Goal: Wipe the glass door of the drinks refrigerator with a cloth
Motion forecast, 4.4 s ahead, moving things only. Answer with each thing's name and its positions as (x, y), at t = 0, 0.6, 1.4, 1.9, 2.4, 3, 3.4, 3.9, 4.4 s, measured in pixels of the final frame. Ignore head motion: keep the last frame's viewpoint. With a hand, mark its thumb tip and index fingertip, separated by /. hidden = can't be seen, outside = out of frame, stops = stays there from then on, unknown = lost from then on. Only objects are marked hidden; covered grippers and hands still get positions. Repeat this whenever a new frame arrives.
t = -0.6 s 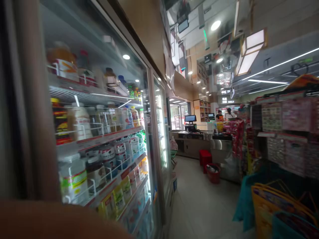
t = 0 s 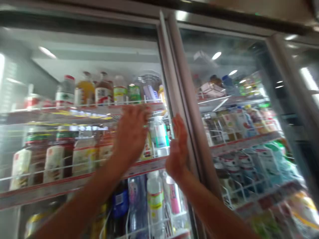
small beige cloth: hidden (134, 125) (124, 112) (44, 141) (80, 144) (115, 121) (157, 118) (145, 131) (122, 155)
right hand: (170, 142)/(174, 118) (167, 158)/(172, 131) (175, 147)/(178, 118) (122, 153)/(116, 133) (125, 155)/(122, 137) (152, 133)/(155, 113) (164, 138)/(168, 114) (157, 140)/(155, 118) (144, 139)/(146, 120)

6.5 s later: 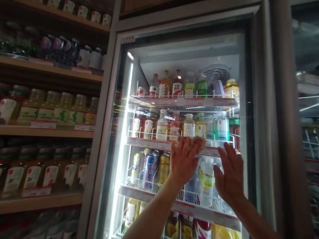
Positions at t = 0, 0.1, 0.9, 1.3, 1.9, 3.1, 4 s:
small beige cloth: (194, 143) (173, 138) (145, 127) (143, 121) (159, 103) (155, 108) (116, 129)
left hand: (190, 154)/(189, 141) (171, 148)/(171, 136) (152, 138)/(148, 128) (155, 133)/(152, 122) (171, 114)/(168, 101) (164, 119)/(160, 106) (132, 138)/(127, 127)
right hand: (217, 165)/(223, 149) (214, 161)/(220, 145) (209, 159)/(211, 144) (210, 160)/(212, 146) (216, 137)/(220, 121) (218, 137)/(219, 124) (217, 136)/(220, 127)

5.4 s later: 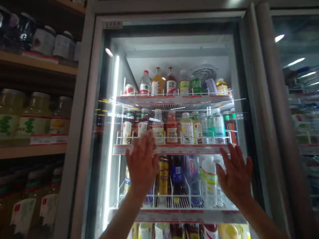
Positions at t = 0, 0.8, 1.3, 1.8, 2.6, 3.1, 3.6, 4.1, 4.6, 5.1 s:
small beige cloth: (147, 141) (198, 166) (163, 160) (172, 169) (124, 149) (164, 112) (226, 100) (216, 112) (200, 112) (197, 115)
left hand: (161, 156)/(159, 141) (200, 183)/(199, 166) (167, 178)/(165, 161) (169, 188)/(170, 171) (146, 159)/(139, 144) (181, 133)/(178, 118) (230, 123)/(236, 106) (223, 143)/(234, 127) (205, 130)/(209, 113) (194, 127)/(200, 112)
right hand: (215, 164)/(220, 148) (224, 188)/(227, 171) (185, 187)/(185, 170) (205, 172)/(207, 156) (230, 177)/(234, 161) (236, 164)/(241, 148) (257, 162)/(268, 143) (260, 152)/(268, 133) (237, 132)/(246, 112) (221, 110)/(225, 93)

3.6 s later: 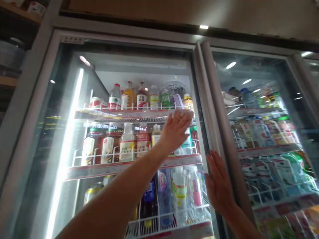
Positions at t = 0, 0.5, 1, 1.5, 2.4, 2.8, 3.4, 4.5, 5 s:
small beige cloth: (182, 116) (175, 128) (160, 129) (158, 131) (124, 110) (80, 110) (97, 131) (119, 144) (70, 158)
left hand: (187, 137)/(191, 122) (181, 158)/(189, 141) (165, 145)/(168, 129) (155, 143)/(160, 129) (132, 122)/(126, 108) (102, 126)/(93, 112) (101, 144)/(98, 129) (127, 161)/(126, 145) (93, 171)/(89, 154)
right hand: (207, 174)/(210, 157) (207, 164)/(209, 148) (188, 147)/(190, 130) (177, 126)/(178, 112) (158, 119)/(162, 107) (155, 122)/(159, 108) (156, 122)/(160, 111) (166, 150)/(166, 135) (170, 156)/(170, 140)

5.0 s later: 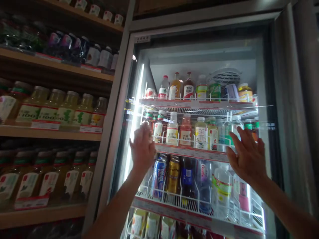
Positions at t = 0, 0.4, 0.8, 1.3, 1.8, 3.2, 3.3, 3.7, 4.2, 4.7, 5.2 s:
small beige cloth: (145, 130) (157, 144) (167, 157) (184, 162) (225, 177) (168, 147) (180, 182) (134, 156) (145, 154) (179, 137) (208, 130)
left hand: (157, 143)/(154, 130) (162, 156)/(161, 142) (166, 172)/(168, 158) (188, 177)/(189, 163) (226, 196)/(236, 182) (175, 176)/(181, 166) (176, 195)/(184, 187) (143, 174)/(144, 160) (146, 166)/(146, 152) (178, 151)/(181, 137) (207, 145)/(210, 131)
right hand: (226, 147)/(228, 131) (203, 158)/(204, 142) (195, 169)/(195, 153) (216, 175)/(219, 159) (262, 188)/(269, 170) (224, 184)/(226, 167) (209, 184)/(208, 167) (190, 178)/(187, 162) (192, 166)/(191, 150) (214, 153)/(216, 137) (224, 140)/(228, 125)

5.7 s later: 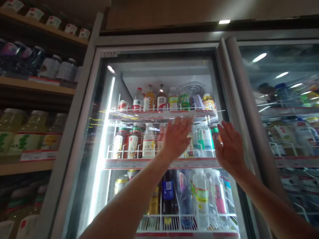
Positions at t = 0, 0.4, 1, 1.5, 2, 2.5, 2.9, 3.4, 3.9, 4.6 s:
small beige cloth: (184, 121) (218, 125) (188, 111) (161, 116) (146, 108) (133, 106) (115, 108) (134, 110) (122, 133) (130, 161)
left hand: (190, 136)/(191, 123) (218, 137)/(223, 125) (200, 133)/(200, 120) (172, 132)/(171, 119) (158, 122)/(155, 109) (145, 118)/(140, 106) (134, 115)/(127, 103) (153, 123)/(148, 111) (140, 144)/(133, 132) (133, 178)/(133, 162)
right hand: (214, 139)/(218, 124) (235, 139)/(237, 122) (235, 134)/(237, 116) (205, 137)/(207, 122) (195, 133)/(197, 117) (189, 126)/(191, 113) (187, 126)/(189, 113) (193, 131)/(196, 118) (183, 140)/(186, 127) (168, 165)/(165, 148)

